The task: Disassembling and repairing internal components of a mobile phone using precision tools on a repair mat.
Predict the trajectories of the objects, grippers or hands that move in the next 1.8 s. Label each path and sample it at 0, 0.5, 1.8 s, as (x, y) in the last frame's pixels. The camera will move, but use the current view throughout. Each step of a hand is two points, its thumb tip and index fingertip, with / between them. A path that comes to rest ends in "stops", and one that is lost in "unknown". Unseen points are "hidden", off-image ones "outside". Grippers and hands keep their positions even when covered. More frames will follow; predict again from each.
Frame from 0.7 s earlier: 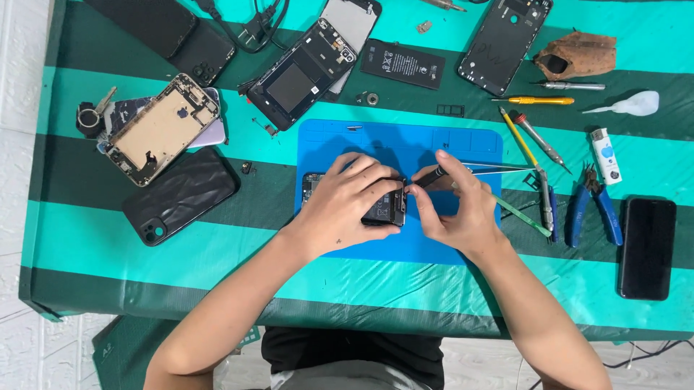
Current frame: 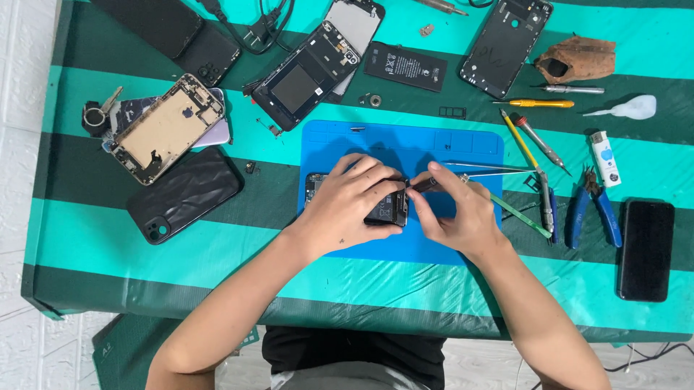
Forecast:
left hand: (401, 228)/(398, 189) (401, 227)/(398, 189) (225, 109)/(211, 93)
right hand: (413, 189)/(428, 161) (414, 193)/(424, 168) (413, 204)/(426, 182)

